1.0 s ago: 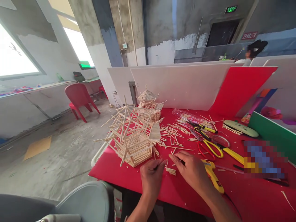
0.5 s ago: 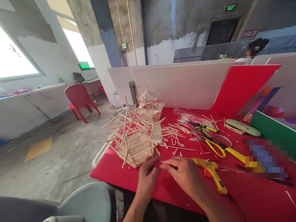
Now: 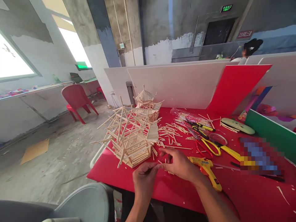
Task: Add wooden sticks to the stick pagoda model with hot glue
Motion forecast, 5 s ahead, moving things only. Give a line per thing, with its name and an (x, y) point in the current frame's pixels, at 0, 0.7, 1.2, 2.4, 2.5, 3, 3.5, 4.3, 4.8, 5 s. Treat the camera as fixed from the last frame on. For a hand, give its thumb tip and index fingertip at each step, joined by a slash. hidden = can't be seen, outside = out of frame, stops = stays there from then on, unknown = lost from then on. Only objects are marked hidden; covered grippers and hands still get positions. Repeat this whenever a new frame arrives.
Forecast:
small bundle of short wooden sticks: (169, 170) (169, 170) (169, 170) (169, 170) (169, 170) (169, 170) (170, 169) (167, 163) stops
left hand: (159, 166)/(158, 168) (156, 162)/(160, 159) (162, 169)/(165, 169) (159, 173)/(156, 168) (164, 176)/(161, 162) (143, 174)/(146, 172) (165, 169)/(164, 167) (161, 163)/(163, 169) (152, 166)/(152, 166) (157, 170)/(154, 169)
right hand: (164, 161)/(161, 150) (162, 178)/(166, 189) (166, 177)/(157, 172) (171, 159)/(171, 170) (168, 164)/(165, 172) (177, 170)/(174, 169) (172, 169)/(173, 170) (169, 164)/(167, 160) (170, 163)/(167, 161) (171, 163)/(168, 160)

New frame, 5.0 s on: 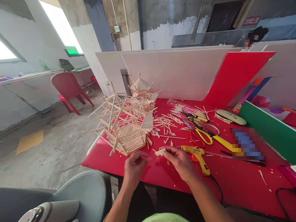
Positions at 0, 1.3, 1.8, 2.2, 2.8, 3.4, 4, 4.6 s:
small bundle of short wooden sticks: (160, 152) (162, 162) stops
short wooden stick: hidden hidden hidden hidden hidden hidden (160, 138) (145, 133)
left hand: (149, 158)/(147, 157) (154, 154)/(148, 163) (145, 154)/(142, 167) (154, 157)/(158, 159) (148, 148)/(149, 147) (147, 149)/(149, 148) (149, 149)/(150, 149) (147, 140)/(146, 133)
right hand: (163, 151)/(161, 149) (174, 154)/(170, 152) (169, 147)/(171, 152) (174, 158)/(172, 159) (169, 146)/(166, 147) (169, 141)/(167, 143) (159, 138)/(159, 139) (147, 134)/(147, 135)

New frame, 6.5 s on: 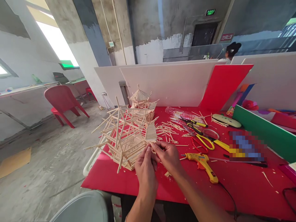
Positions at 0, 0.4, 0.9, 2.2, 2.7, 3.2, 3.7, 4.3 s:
short wooden stick: (151, 142) (151, 142) (151, 143) (155, 150) (165, 156) (170, 156) (168, 158) (162, 160)
left hand: (152, 147)/(152, 146) (151, 146)/(153, 148) (151, 145)/(153, 150) (156, 153)/(154, 153) (165, 156)/(163, 159) (169, 155)/(170, 159) (168, 157)/(168, 160) (160, 157)/(160, 158)
right hand: (152, 143)/(152, 150) (153, 143)/(152, 152) (152, 145)/(152, 154) (159, 152)/(157, 157) (168, 158)/(162, 152) (172, 157)/(166, 155) (170, 159)/(165, 155) (166, 159)/(162, 156)

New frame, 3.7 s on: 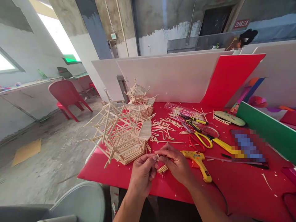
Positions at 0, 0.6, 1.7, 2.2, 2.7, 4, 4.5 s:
left hand: (157, 155)/(158, 158) (150, 155)/(151, 156) (152, 154)/(153, 159) (157, 156)/(157, 159) (158, 155)/(157, 157) (157, 154)/(160, 154) (157, 151)/(159, 156)

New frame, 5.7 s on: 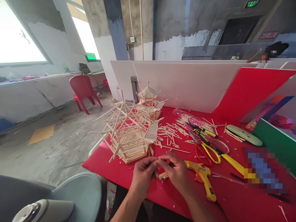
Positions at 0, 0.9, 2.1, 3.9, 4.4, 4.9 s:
yellow hot glue gun: (203, 173) (203, 173) (203, 173) (202, 173) (198, 163) (166, 147)
short wooden stick: (158, 160) (145, 161) (145, 160) (143, 151) (142, 150) (144, 148)
left hand: (159, 160)/(159, 161) (144, 164)/(149, 162) (145, 162)/(148, 164) (145, 155)/(144, 154) (143, 154)/(142, 153) (145, 153)/(143, 152)
right hand: (159, 161)/(157, 161) (149, 162)/(144, 159) (148, 162)/(145, 161) (205, 183)/(206, 183) (194, 175)/(196, 171) (163, 156)/(173, 150)

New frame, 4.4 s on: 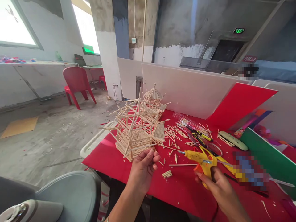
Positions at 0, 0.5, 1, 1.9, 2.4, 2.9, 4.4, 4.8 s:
yellow hot glue gun: (203, 162) (185, 143) (174, 138) (170, 138) (170, 137) (173, 138) (165, 134) (161, 133)
short wooden stick: (153, 147) (154, 146) (154, 145) (153, 145) (153, 144) (153, 146) (140, 149) (140, 149)
left hand: (155, 151)/(154, 150) (155, 151)/(154, 149) (156, 149)/(154, 147) (157, 147)/(157, 149) (157, 146)/(157, 147) (157, 148)/(156, 149) (142, 152)/(144, 152) (142, 151)/(144, 152)
right hand: (200, 173)/(200, 170) (180, 152)/(186, 147) (173, 145)/(180, 141) (170, 145)/(178, 141) (169, 144)/(178, 139) (172, 146)/(180, 141) (162, 144)/(169, 135) (160, 142)/(167, 133)

